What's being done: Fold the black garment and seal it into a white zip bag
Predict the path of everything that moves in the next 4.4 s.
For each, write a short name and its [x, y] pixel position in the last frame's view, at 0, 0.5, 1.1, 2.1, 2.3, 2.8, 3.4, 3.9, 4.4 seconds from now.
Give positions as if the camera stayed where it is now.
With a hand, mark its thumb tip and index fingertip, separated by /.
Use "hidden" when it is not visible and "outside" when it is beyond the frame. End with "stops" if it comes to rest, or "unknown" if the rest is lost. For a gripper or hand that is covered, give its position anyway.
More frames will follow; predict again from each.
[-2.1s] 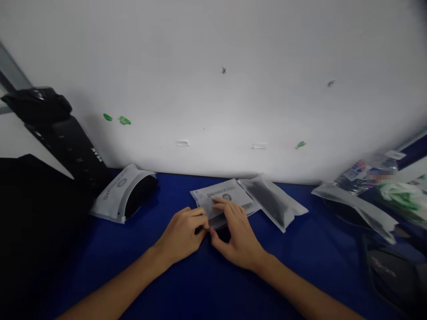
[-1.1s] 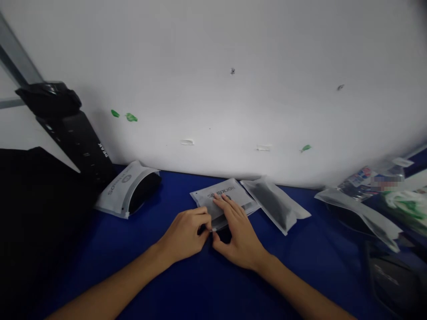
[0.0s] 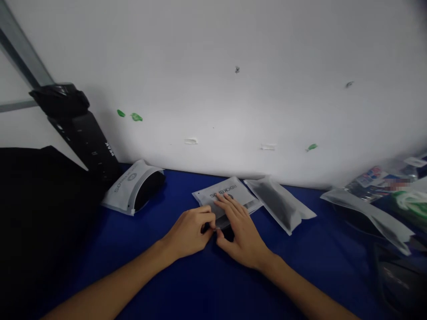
white zip bag with printed logo: [227, 199] [227, 199] [226, 197] [226, 199] [225, 199] [223, 199] [217, 198] [215, 195] [215, 195]
left hand: [209, 228]/[212, 233] [209, 228]/[212, 233] [207, 226]/[212, 234] [214, 225]/[215, 232] [213, 226]/[215, 233] [213, 224]/[215, 234] [203, 221]/[204, 231] [201, 219]/[203, 227] [202, 219]/[204, 228]
right hand: [219, 231]/[212, 203] [221, 232]/[211, 205] [226, 229]/[209, 208] [226, 225]/[213, 202] [228, 223]/[213, 202] [235, 216]/[218, 201] [248, 202]/[234, 194] [242, 205]/[232, 194] [244, 202]/[233, 192]

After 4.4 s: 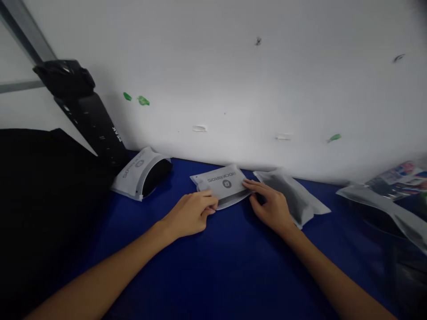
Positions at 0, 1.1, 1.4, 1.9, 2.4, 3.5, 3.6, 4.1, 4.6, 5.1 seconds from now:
white zip bag with printed logo: [222, 185] [223, 185] [222, 185] [227, 189] [229, 190] [249, 185] [257, 183] [284, 191] [294, 197] [294, 197]
plain frosted white zip bag: [294, 196] [294, 196] [294, 196] [294, 196] [291, 188] [293, 180] [302, 180] [360, 154] [255, 195] [246, 192]
left hand: [208, 208]/[210, 216] [209, 208]/[212, 216] [209, 208]/[214, 214] [208, 199]/[218, 182] [209, 201]/[220, 182] [231, 193]/[237, 183] [242, 194]/[246, 181] [273, 193]/[281, 186] [210, 192]/[217, 168] [209, 198]/[212, 203]
right hand: [252, 193]/[241, 183] [254, 192]/[243, 185] [253, 192]/[242, 185] [249, 209]/[240, 207] [275, 193]/[282, 176] [281, 187]/[293, 174] [292, 184]/[305, 171] [337, 173]/[378, 147] [240, 214]/[240, 182] [246, 208]/[243, 192]

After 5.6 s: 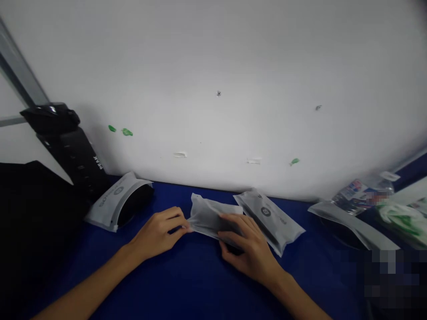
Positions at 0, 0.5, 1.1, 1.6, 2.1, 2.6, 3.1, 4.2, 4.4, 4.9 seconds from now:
plain frosted white zip bag: [215, 219] [214, 216] [208, 218] [206, 220] [204, 219] [202, 217] [200, 217] [195, 223] [193, 227] [225, 227]
left hand: [189, 226]/[190, 230] [191, 227]/[188, 229] [200, 237]/[194, 241] [198, 235]/[200, 240] [196, 235]/[197, 238] [193, 228]/[191, 236] [190, 228]/[193, 229] [194, 236]/[199, 227] [194, 235]/[198, 232] [192, 242]/[185, 224]
right hand: [225, 237]/[219, 236] [228, 233]/[223, 237] [218, 238]/[212, 238] [217, 241]/[209, 242] [218, 240]/[210, 239] [229, 231]/[230, 240] [233, 233]/[231, 235] [218, 251]/[208, 239] [224, 240]/[210, 230] [237, 232]/[226, 213]

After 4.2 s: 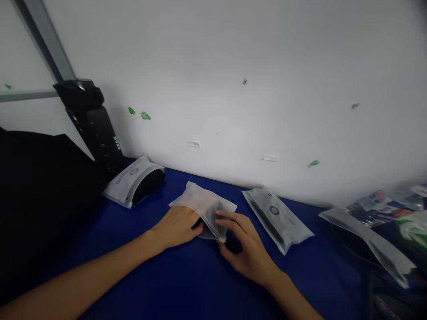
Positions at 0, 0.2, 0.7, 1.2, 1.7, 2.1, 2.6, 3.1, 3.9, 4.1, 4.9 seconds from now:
plain frosted white zip bag: [206, 209] [204, 212] [235, 216] [243, 233] [255, 253] [291, 270] [303, 276] stops
black garment: hidden [207, 229] [214, 220] [182, 190] [187, 194] [188, 197] [206, 210] [210, 215] [209, 216] [210, 215] [212, 225]
left hand: [200, 222]/[205, 215] [201, 221]/[205, 219] [202, 225]/[198, 207] [175, 182]/[168, 180] [183, 187]/[175, 185] [185, 189]/[178, 186] [199, 198]/[198, 193] [203, 217]/[204, 195] [184, 194]/[173, 205] [195, 200]/[186, 208] [202, 227]/[194, 231]
right hand: [223, 238]/[215, 225] [230, 229]/[218, 218] [244, 224]/[236, 204] [237, 248]/[233, 231] [230, 248]/[224, 221] [271, 258]/[262, 235] [214, 231]/[217, 199] [225, 229]/[219, 219] [236, 218]/[244, 227] [232, 220]/[233, 215] [233, 227]/[226, 221]

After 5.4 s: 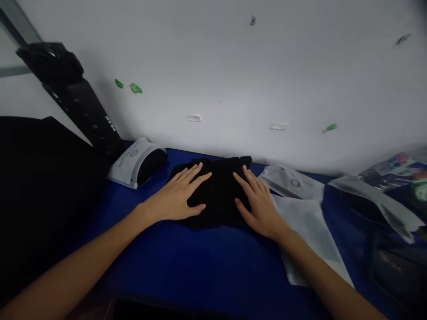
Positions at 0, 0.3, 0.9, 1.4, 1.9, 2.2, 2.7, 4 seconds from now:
black garment: [217, 194] [217, 200] [216, 203] [214, 204] [211, 203] [212, 202] [214, 208] [216, 208]
left hand: [205, 206]/[212, 175] [206, 189]/[205, 177] [211, 198]/[210, 175] [201, 207]/[206, 178] [205, 187]/[208, 168] [199, 188]/[206, 163] [198, 189]/[214, 183] [208, 205]/[216, 184]
right hand: [238, 198]/[233, 175] [237, 195]/[230, 185] [232, 201]/[223, 182] [231, 186]/[231, 188] [223, 189]/[220, 171] [225, 190]/[222, 170] [231, 190]/[228, 161] [230, 188]/[232, 194]

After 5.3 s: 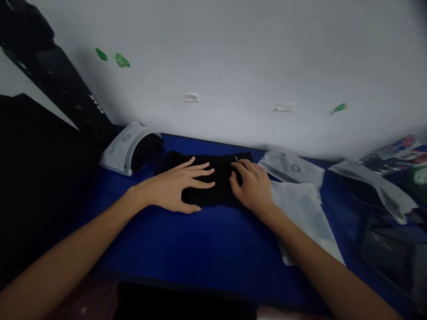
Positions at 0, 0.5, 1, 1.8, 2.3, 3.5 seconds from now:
black garment: [215, 180] [213, 173] stops
left hand: [201, 210]/[220, 186] [201, 177]/[202, 174] [201, 174]/[199, 173] [196, 170]/[203, 167] [194, 170]/[204, 169] [196, 171]/[205, 171]
right hand: [234, 172]/[229, 165] [240, 169]/[226, 169] [236, 189]/[223, 180] [243, 180]/[225, 160] [239, 178]/[226, 170] [234, 177]/[220, 162]

